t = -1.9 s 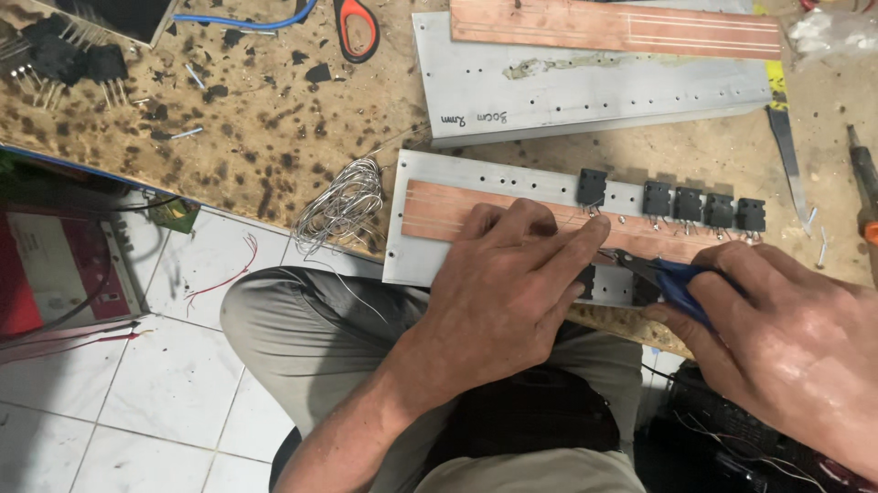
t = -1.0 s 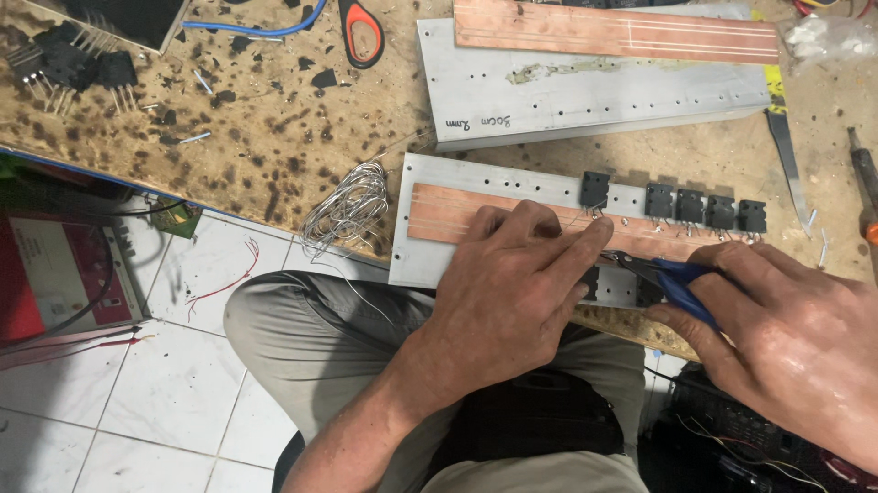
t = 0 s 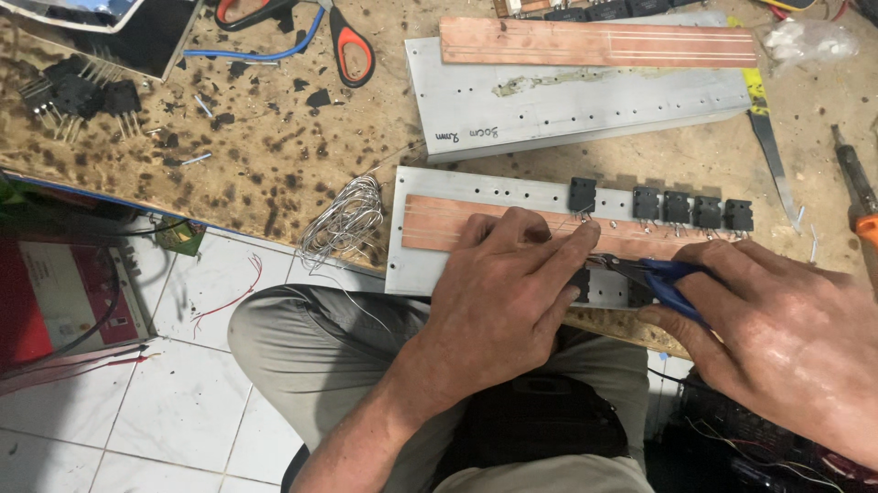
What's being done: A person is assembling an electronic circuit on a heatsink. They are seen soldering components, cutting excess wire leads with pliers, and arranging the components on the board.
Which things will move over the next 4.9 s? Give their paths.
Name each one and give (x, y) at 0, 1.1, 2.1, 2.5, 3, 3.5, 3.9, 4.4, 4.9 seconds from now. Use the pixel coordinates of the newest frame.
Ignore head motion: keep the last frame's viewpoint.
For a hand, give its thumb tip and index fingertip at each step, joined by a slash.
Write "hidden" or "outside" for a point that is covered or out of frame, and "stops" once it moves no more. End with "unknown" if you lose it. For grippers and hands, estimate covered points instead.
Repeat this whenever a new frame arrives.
blue-handled cutting pliers: (656, 275) (653, 273) (647, 261) (649, 254) (637, 260) (629, 258) (717, 285) (675, 307) (672, 302)
bundle of silver solder wire: (343, 222) (350, 220) (373, 218) (396, 213) (421, 210) (423, 212) (447, 212) (482, 206) (510, 203)
left hand: (570, 283)/(593, 227) (575, 285)/(601, 227) (580, 284)/(612, 226) (587, 281)/(619, 227) (591, 283)/(626, 226) (592, 283)/(628, 232) (599, 285)/(627, 233) (610, 279)/(632, 225) (619, 280)/(640, 221)
right hand: (654, 319)/(688, 293) (653, 305)/(688, 296) (662, 289)/(671, 272) (664, 282)/(683, 268) (691, 270)/(679, 267) (657, 284)/(670, 263) (706, 322)/(740, 308) (659, 334)/(648, 330) (651, 325)/(636, 325)

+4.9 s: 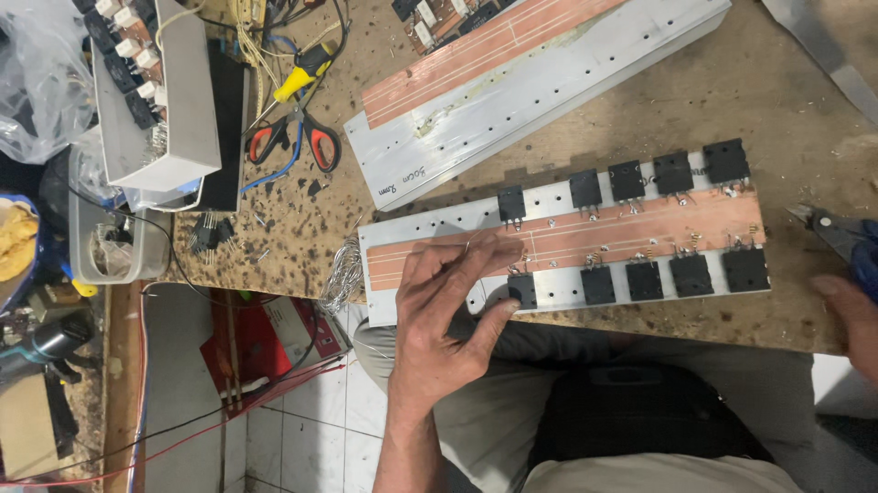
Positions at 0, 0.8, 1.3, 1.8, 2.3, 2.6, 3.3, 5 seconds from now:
blue-handled cutting pliers: (851, 238) (641, 294) (591, 284) (590, 282) (594, 276) (591, 274) (592, 274) (735, 261)
bundle of silver solder wire: (344, 274) (334, 288) (328, 284) (333, 281) (337, 281) (337, 281) (337, 282) (349, 285)
left hand: (518, 294)/(494, 243) (503, 273)/(515, 244) (504, 275)/(506, 233) (504, 272)/(507, 234) (507, 275)/(510, 230) (509, 275)/(512, 232) (509, 275)/(512, 229) (524, 272)/(526, 231)
right hand: (816, 276)/(795, 279) (631, 334)/(706, 329) (585, 327)/(637, 318) (581, 318)/(637, 319) (588, 315)/(651, 286) (582, 310)/(651, 286) (590, 315)/(651, 290) (698, 299)/(756, 290)

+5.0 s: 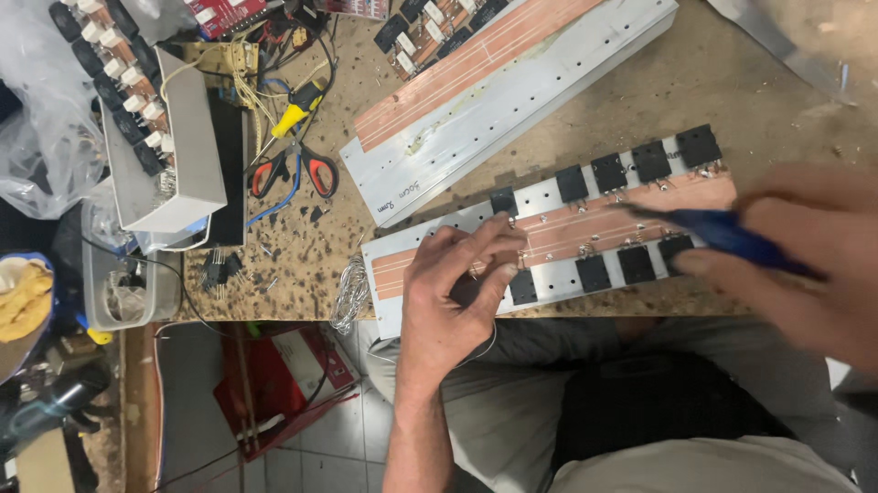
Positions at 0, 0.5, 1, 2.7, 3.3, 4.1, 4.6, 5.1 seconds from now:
blue-handled cutting pliers: (713, 229) (751, 277) (763, 293) hidden (780, 288) (819, 193) (805, 189) (805, 189)
bundle of silver solder wire: (350, 290) (373, 273) (377, 269) (378, 272) (373, 277) (368, 284) (347, 283) (338, 288)
left hand: (515, 261)/(511, 221) (523, 246)/(520, 212) (521, 247)/(523, 217) (528, 240)/(529, 219) (526, 241)/(527, 225) (477, 255)/(472, 236) (456, 268)/(468, 262) (474, 286)/(453, 270)

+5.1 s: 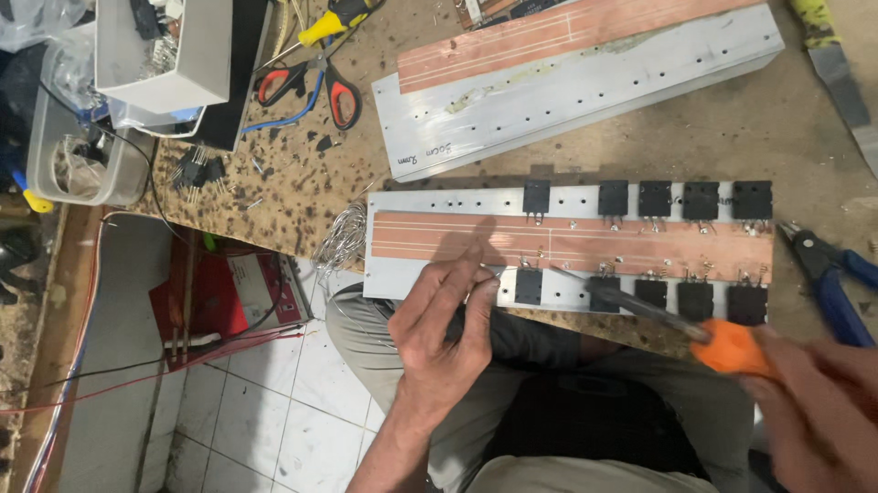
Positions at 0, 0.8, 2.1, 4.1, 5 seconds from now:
orange-handled soldering iron: (713, 341) (695, 338) (692, 337) (696, 342) (698, 349)
left hand: (489, 278)/(477, 256) (487, 273)/(472, 250) (494, 268)/(477, 244) (501, 268)/(487, 235) (505, 266)/(490, 235)
right hand: (751, 374)/(758, 334) (732, 370)/(742, 327) (728, 370)/(739, 330) (739, 377)/(749, 354) (746, 395)/(752, 360)

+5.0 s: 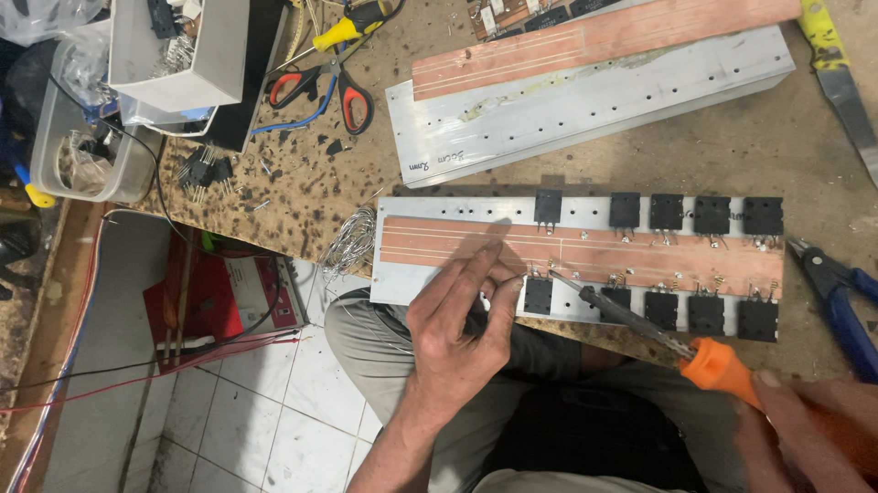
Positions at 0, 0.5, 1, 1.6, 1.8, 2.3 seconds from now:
right hand: (752, 409)/(758, 374) (746, 403)/(751, 379) (744, 418)/(746, 391) (753, 411)/(748, 381) (760, 411)/(754, 385) (752, 408)/(747, 380)

